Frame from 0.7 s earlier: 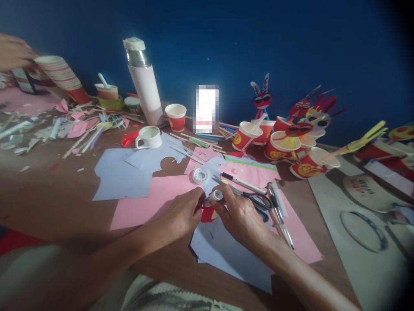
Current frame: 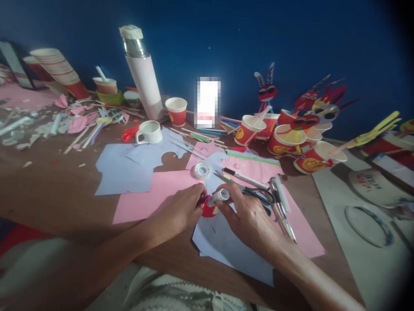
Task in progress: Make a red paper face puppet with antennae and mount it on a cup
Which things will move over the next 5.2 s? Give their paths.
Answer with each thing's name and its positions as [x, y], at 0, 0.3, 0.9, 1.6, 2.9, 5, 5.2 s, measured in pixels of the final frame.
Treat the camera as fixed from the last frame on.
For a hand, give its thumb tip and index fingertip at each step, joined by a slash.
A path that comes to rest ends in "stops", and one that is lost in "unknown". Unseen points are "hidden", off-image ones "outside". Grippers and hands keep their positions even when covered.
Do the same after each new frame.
white glue stick: [219, 196] [213, 200] [208, 203] [206, 206] [206, 204] [193, 176] [192, 176]
right hand: [222, 197]/[218, 193] [213, 202]/[213, 200] [207, 205]/[207, 201] [204, 208]/[205, 205] [204, 207]/[206, 205] [202, 179]/[203, 178] [210, 169]/[197, 202]

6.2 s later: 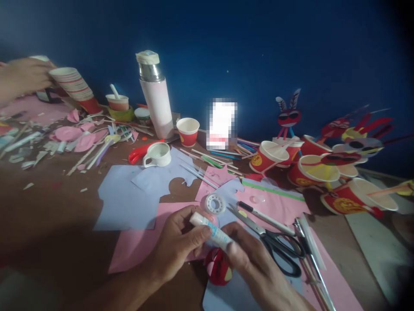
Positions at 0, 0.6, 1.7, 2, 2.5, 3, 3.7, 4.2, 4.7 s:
white glue stick: [212, 232] [213, 236] [211, 230] [216, 229] [192, 180] stops
round red paper face: [219, 267] [219, 267] [219, 267] [219, 267] [219, 267] [219, 267] [220, 267] [219, 264] [228, 258]
left hand: [213, 228]/[208, 228] [215, 230]/[210, 228] [212, 224]/[207, 220] [218, 219]/[213, 222] [199, 182]/[199, 178] [202, 184]/[200, 171] [196, 253]/[203, 260] [203, 246]/[208, 248] [229, 239]/[226, 265]
right hand: [226, 244]/[225, 257] [228, 240]/[224, 272] [234, 238]/[226, 264] [231, 242]/[234, 247] [249, 260]/[248, 261] [255, 259]/[247, 264] [229, 253]/[215, 251] [231, 255]/[225, 259] [248, 255]/[239, 254]

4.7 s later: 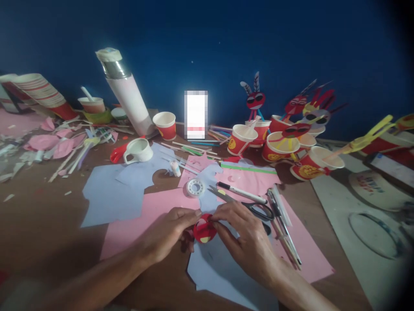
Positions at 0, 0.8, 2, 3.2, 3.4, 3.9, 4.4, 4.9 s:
round red paper face: [204, 228] [203, 232] [208, 237] [208, 227] [210, 228] [212, 231] [212, 232] [209, 226]
left hand: [203, 212]/[202, 234] [201, 219]/[198, 234] [207, 228]/[203, 238] [208, 226]/[201, 233] [210, 230]/[203, 234] [207, 224]/[201, 235] [208, 229]/[201, 236] [204, 221]/[199, 231]
right hand: [219, 222]/[211, 222] [220, 237]/[210, 228] [211, 228]/[221, 241] [215, 220]/[216, 235] [212, 224]/[215, 236] [213, 226]/[220, 238] [213, 227]/[220, 238] [213, 228]/[215, 237]

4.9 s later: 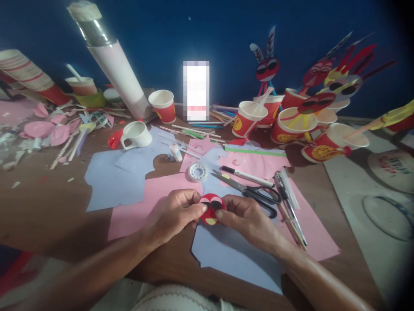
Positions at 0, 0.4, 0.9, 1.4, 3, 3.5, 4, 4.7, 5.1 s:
round red paper face: [211, 209] [212, 208] [209, 209] [215, 198] [210, 197] [209, 196] [209, 195] [212, 191] [218, 190]
left hand: [206, 205]/[201, 214] [204, 202]/[203, 213] [207, 201]/[204, 212] [195, 185]/[202, 205] unknown
right hand: [215, 211]/[218, 220] [220, 204]/[229, 222] [217, 205]/[225, 223] [219, 197]/[223, 214] [219, 198]/[223, 213] [219, 200]/[223, 213] [218, 200]/[221, 213] [222, 196]/[225, 209] [229, 197]/[229, 207]

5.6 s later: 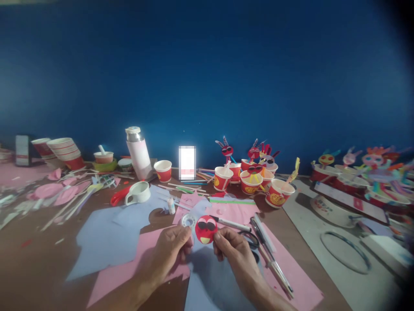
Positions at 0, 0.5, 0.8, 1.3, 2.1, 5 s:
round red paper face: [206, 229] [201, 233] [203, 236] [206, 231] [203, 229] [192, 228]
left hand: [192, 226]/[190, 247] [201, 240]/[201, 243] [201, 243]/[202, 248] [198, 239]/[197, 244] [198, 235]/[197, 245] [186, 225]/[181, 237]
right hand: [214, 233]/[217, 247] [209, 241]/[211, 256] [203, 248]/[210, 260] [205, 240]/[210, 252] [207, 235]/[210, 250] unknown

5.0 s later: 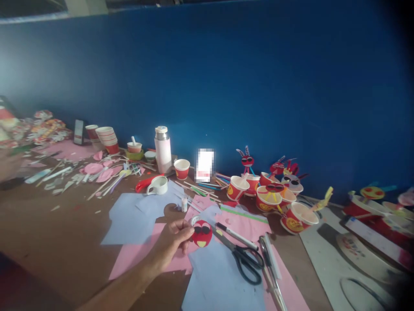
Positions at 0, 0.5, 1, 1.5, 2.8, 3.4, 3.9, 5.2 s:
round red paper face: [202, 233] [204, 256] [194, 259] [205, 261] [209, 256] stops
left hand: [197, 229]/[191, 238] [198, 251]/[190, 264] [189, 248]/[189, 257] [193, 252]/[187, 264] [197, 273]/[210, 269] [195, 266]/[199, 274] [215, 299]/[195, 310] unknown

